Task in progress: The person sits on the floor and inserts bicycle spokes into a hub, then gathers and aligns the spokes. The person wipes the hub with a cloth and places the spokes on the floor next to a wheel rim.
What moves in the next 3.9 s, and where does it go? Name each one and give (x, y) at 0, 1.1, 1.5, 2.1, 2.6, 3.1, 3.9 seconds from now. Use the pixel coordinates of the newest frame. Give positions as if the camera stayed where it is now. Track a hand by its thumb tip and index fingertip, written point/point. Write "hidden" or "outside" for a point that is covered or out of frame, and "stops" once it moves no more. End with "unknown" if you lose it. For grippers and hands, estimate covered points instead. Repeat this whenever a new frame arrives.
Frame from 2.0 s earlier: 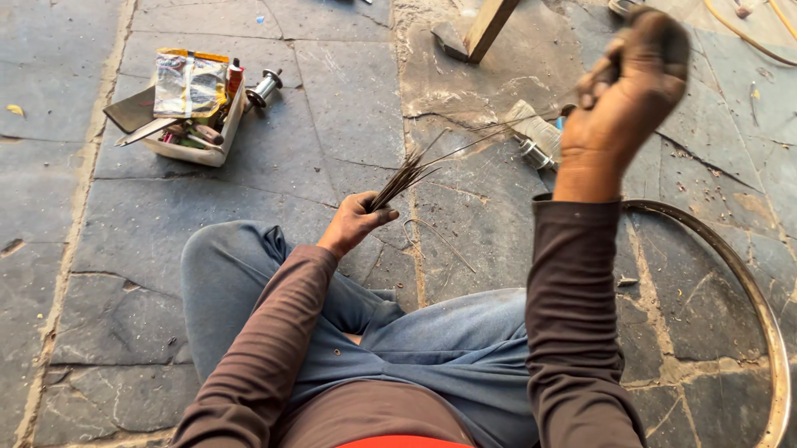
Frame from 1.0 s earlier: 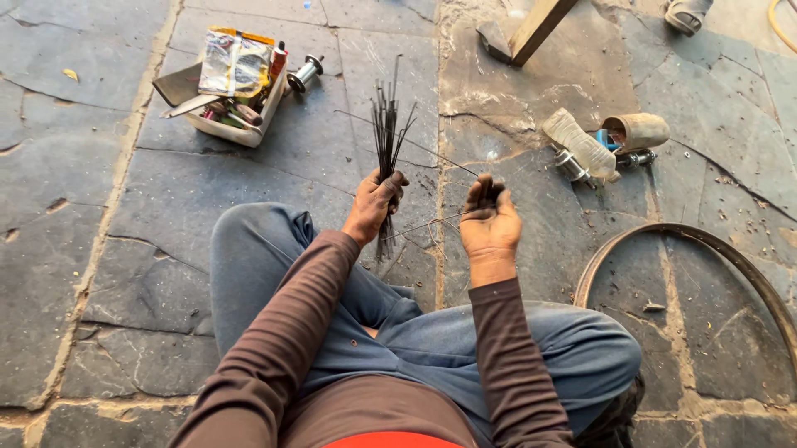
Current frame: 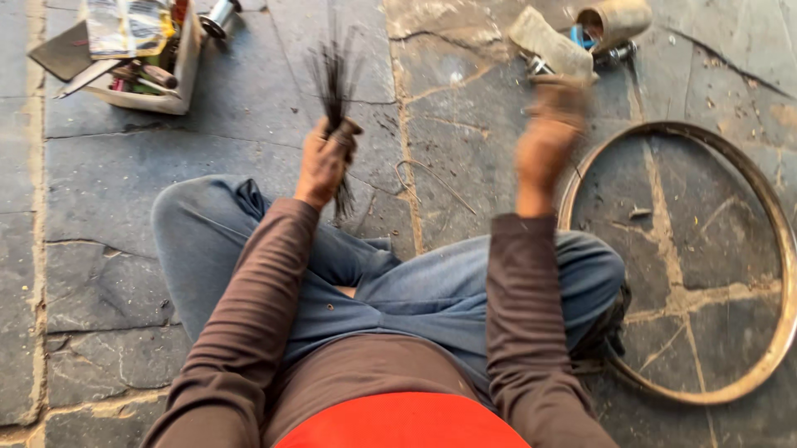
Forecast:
bundle of dark spokes: (335, 124) (324, 127) (341, 130) (357, 129) (364, 138) (361, 135) (310, 134)
bent spoke with hooked end: (433, 177) (454, 116) (464, 99) stops
left hand: (350, 126)/(356, 134) (343, 125)/(344, 133) (361, 135)/(367, 141) (382, 137)/(380, 133) (391, 146)/(389, 144) (379, 132)/(385, 132) (310, 98)/(322, 91)
right hand: (545, 100)/(538, 90) (416, 138)/(425, 134) (331, 185)/(334, 156) (340, 162)/(339, 157) (335, 168)/(333, 153) (330, 174)/(332, 167) (340, 159)/(332, 149)

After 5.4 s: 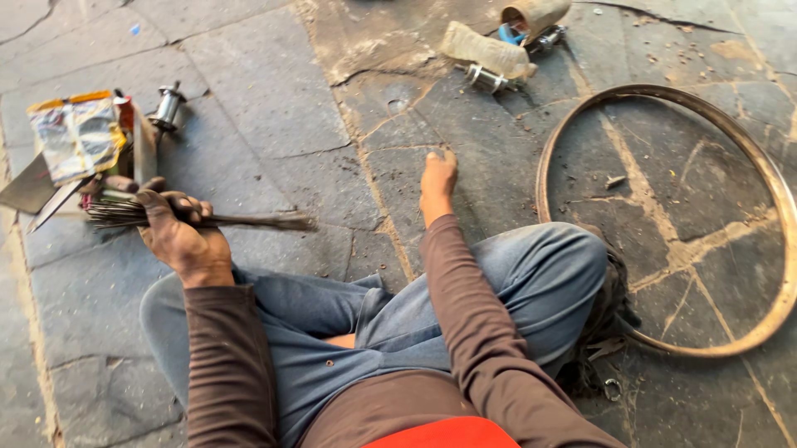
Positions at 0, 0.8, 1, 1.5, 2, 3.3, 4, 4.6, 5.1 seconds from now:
bundle of dark spokes: (193, 217) (244, 214) (246, 212) (257, 231) (242, 228) (287, 171) (275, 179) (272, 204) (262, 226)
single thin spoke: hidden (426, 142) (425, 183) stops
dark grey cloth: (604, 311) (604, 311) (604, 311) (590, 319) (668, 335) (640, 323) stops
left hand: (137, 197)/(158, 187) (256, 195)/(261, 197) (271, 201)/(274, 202) (249, 213)/(260, 210) (249, 212)/(258, 209) (309, 158)/(313, 154) (298, 168)/(305, 165) (294, 192)/(301, 188) (286, 219)/(295, 215)
right hand: (435, 142)/(440, 140) (415, 148)/(407, 154) (496, 167)/(485, 161) (564, 308)/(603, 296) (737, 352)/(762, 344) (619, 142)/(623, 142) (644, 110)/(631, 110) (508, 179)/(507, 170) (586, 241)/(585, 229)

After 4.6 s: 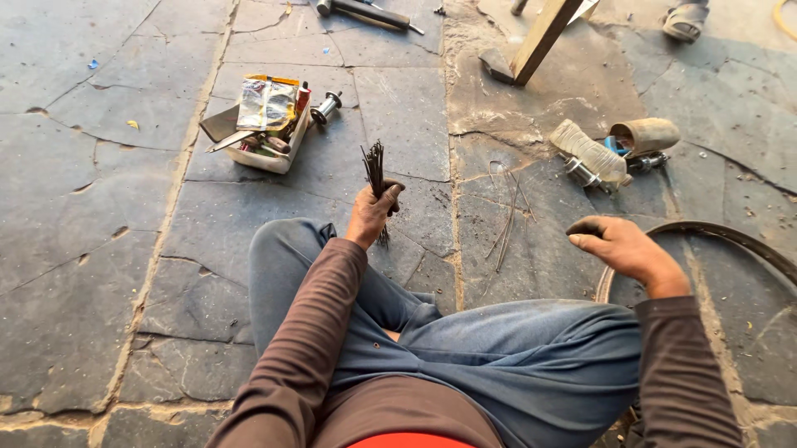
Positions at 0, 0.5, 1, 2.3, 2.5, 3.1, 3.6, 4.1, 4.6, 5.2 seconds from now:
bundle of dark spokes: (377, 189) (364, 201) (399, 215) (771, 223) outside outside outside outside (732, 392) (709, 445)
rusty wheel rim: (710, 342) (710, 342) (710, 342) (710, 342) (710, 342) (710, 342) (710, 342) (710, 342) (710, 342) (735, 381)
left hand: (398, 186)/(403, 187) (385, 202)/(390, 204) (422, 213)/(426, 217) (778, 246)/(768, 244) outside/(794, 274) outside outside outside (748, 409)/(737, 398) outside
right hand: (576, 238)/(577, 234) (636, 308)/(637, 299) outside outside outside outside outside outside outside outside

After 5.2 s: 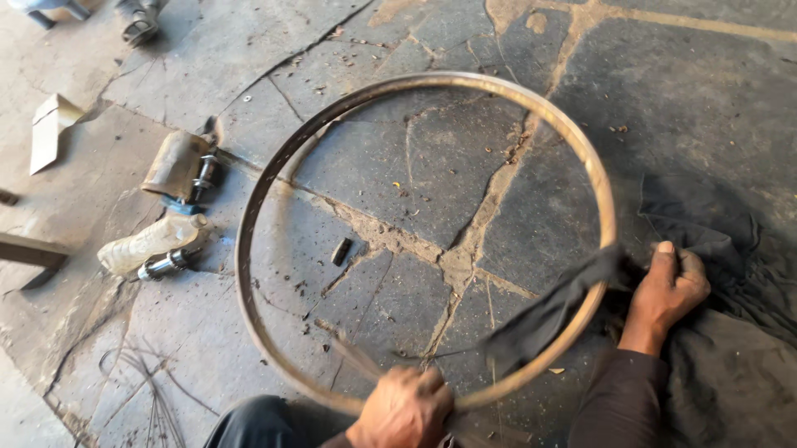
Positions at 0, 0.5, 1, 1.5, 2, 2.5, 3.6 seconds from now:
bundle of dark spokes: (411, 398) (537, 152) (510, 179) (491, 197) (290, 386) (553, 168) (378, 205)
rusty wheel rim: (426, 243) (462, 90) (498, 89) (531, 89) (443, 249) (512, 80) (425, 283)
dark grey cloth: (710, 311) (715, 279) (716, 297) (706, 309) (708, 337) (724, 343) (709, 314)
left hand: (450, 409)/(437, 406) (540, 145)/(525, 146) unknown
right hand: (667, 250)/(659, 251) (657, 244)/(663, 249) (644, 241)/(648, 254) (665, 257)/(660, 256) (663, 263)/(660, 259) (666, 264)/(662, 261) (715, 279)/(707, 267)

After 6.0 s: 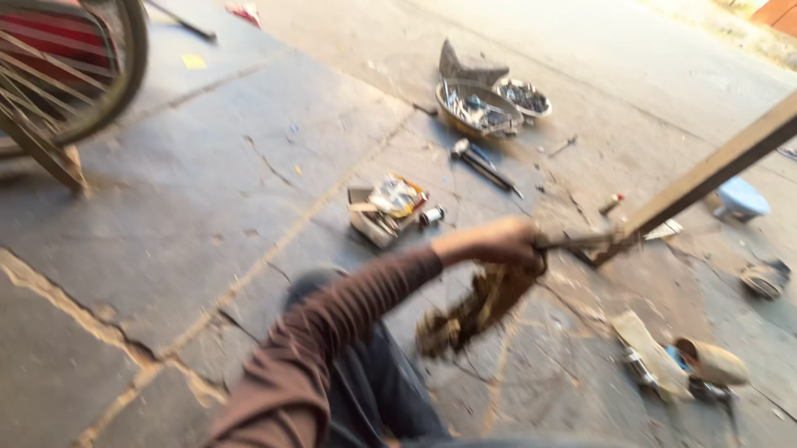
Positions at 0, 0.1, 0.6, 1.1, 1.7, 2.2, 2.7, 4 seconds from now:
bundle of dark spokes: (560, 243) (548, 258) (468, 265) (441, 246) (419, 223) (427, 243) (432, 242) (480, 261)
stained yellowish rag: (479, 305) (471, 324) (458, 309) (474, 321) (442, 333) (438, 336) (444, 315) (443, 322)
left hand: (539, 268)/(539, 260) (527, 284)/(528, 281) (484, 278)/(485, 279) (455, 255)/(462, 269) (435, 232)/(442, 239) (440, 252)/(436, 251) (442, 251)/(441, 253) (447, 273)/(442, 256)
right hand: (671, 419)/(703, 404) (629, 378)/(659, 359) (450, 329)/(443, 315) (511, 332)/(509, 322) (445, 345)/(450, 346) (441, 348)/(451, 350) (449, 293)/(471, 279) (515, 261)/(511, 270)

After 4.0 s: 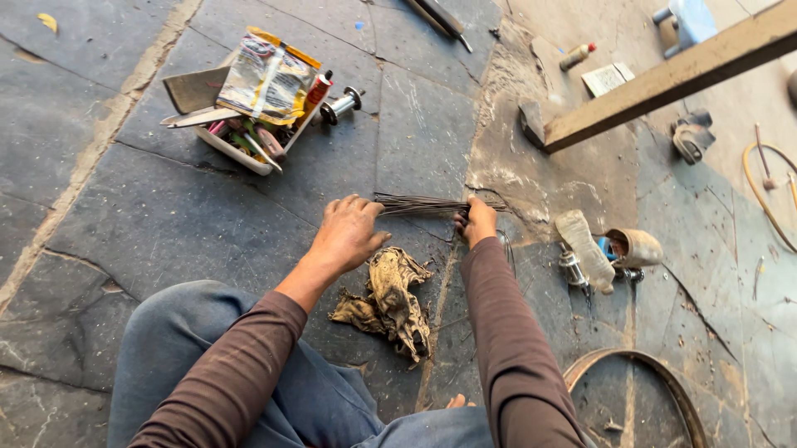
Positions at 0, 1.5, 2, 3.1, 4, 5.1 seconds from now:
stained yellowish rag: (389, 299) (389, 299) (382, 300) (375, 281) (353, 281) (375, 279)
shiny metal wheel hub: (341, 106) (386, 222) (358, 230) (348, 254) (341, 243) (357, 226)
left hand: (388, 237)/(379, 207) (382, 194)/(381, 196) (365, 185)/(362, 192) (344, 204)/(355, 223) (342, 194)/(355, 220) (356, 191)/(366, 211)
right hand: (470, 186)/(463, 196) (382, 257)/(387, 228) (392, 288)/(407, 274) (395, 264)/(388, 251) (373, 268)/(379, 249) (388, 258)/(389, 242)

